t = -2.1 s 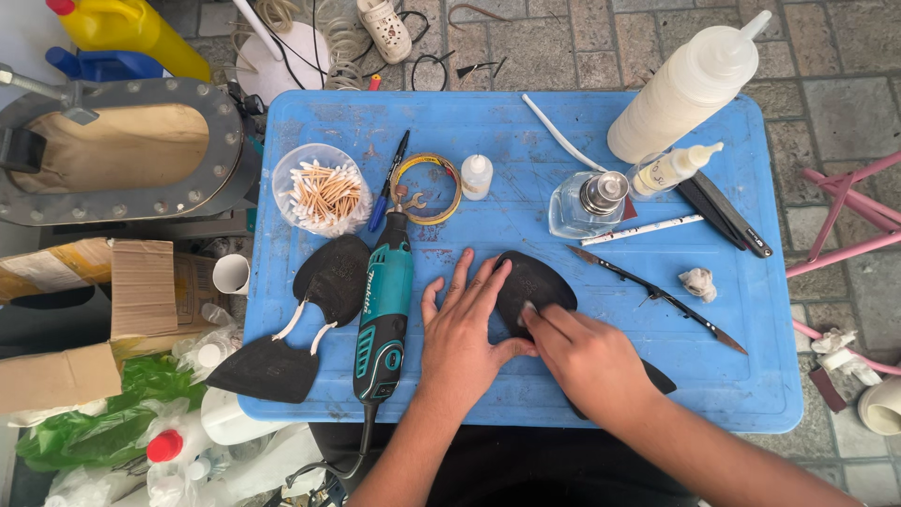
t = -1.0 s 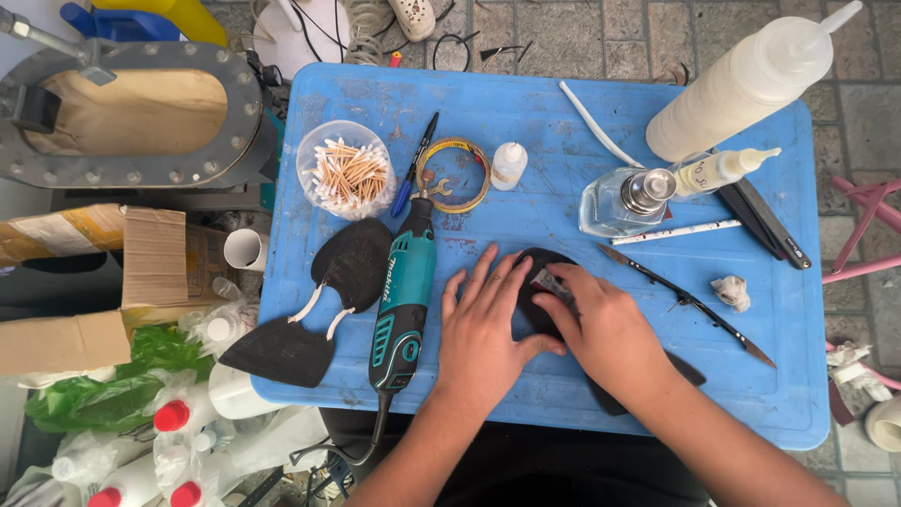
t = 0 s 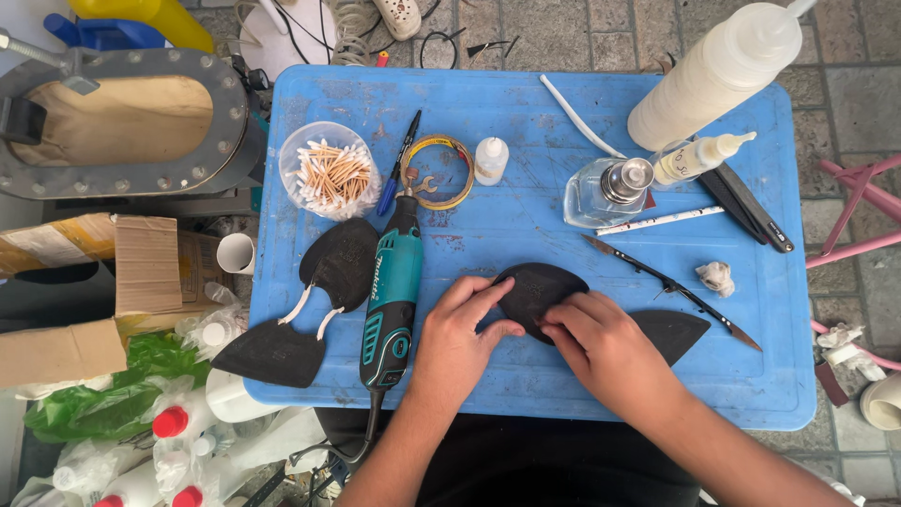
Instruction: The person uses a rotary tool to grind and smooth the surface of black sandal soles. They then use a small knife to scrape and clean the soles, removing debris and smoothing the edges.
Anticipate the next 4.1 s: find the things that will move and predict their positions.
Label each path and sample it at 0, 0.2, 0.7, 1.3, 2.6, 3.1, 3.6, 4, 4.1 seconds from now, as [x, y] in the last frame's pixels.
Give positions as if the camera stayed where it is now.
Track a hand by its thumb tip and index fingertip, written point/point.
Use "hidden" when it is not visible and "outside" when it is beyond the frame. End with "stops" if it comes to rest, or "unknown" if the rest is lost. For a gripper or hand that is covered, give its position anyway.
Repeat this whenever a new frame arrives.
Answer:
right hand: [545, 330]/[547, 318] [540, 322]/[542, 310] [534, 320]/[536, 307] [545, 331]/[546, 315] [528, 319]/[535, 307] [526, 320]/[536, 311] [534, 328]/[540, 316] [523, 321]/[527, 303] [539, 335]/[544, 318]

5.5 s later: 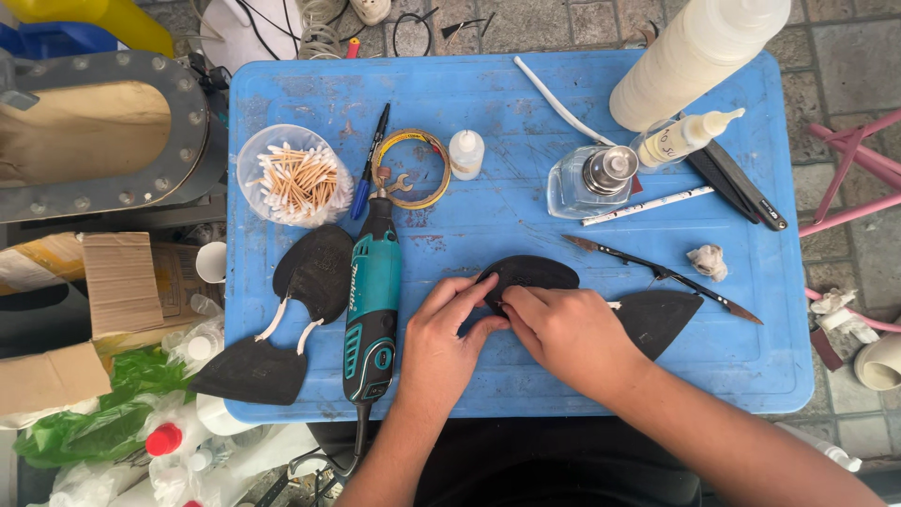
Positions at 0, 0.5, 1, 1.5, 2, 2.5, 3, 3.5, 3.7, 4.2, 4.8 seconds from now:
black two-part sandal sole with white links: [529, 280] [532, 279] [527, 287] [520, 317] [523, 325] [521, 324] [520, 322] [517, 319] stops
small gray piece of sandpaper: hidden hidden [552, 297] [553, 317] [554, 337] [544, 323] [537, 323] [521, 305] [534, 322] [531, 314] [521, 313]
thin black double-ended knife: [662, 272] [662, 272] [655, 260] [647, 241] stops
left hand: [509, 326]/[493, 273] [510, 326]/[494, 275] [508, 326]/[489, 281] [505, 329]/[510, 300] [540, 360]/[520, 298] [539, 363]/[522, 301] [539, 364]/[518, 300] [542, 363]/[514, 297] [540, 361]/[512, 297] [540, 356]/[506, 293] [545, 365]/[505, 297]
right hand: [514, 322]/[516, 306] [513, 317]/[520, 305] [558, 310]/[566, 301] [544, 340]/[554, 321] [564, 360]/[552, 329] [554, 354]/[541, 319] [544, 348]/[535, 322] [534, 338]/[528, 312] stops

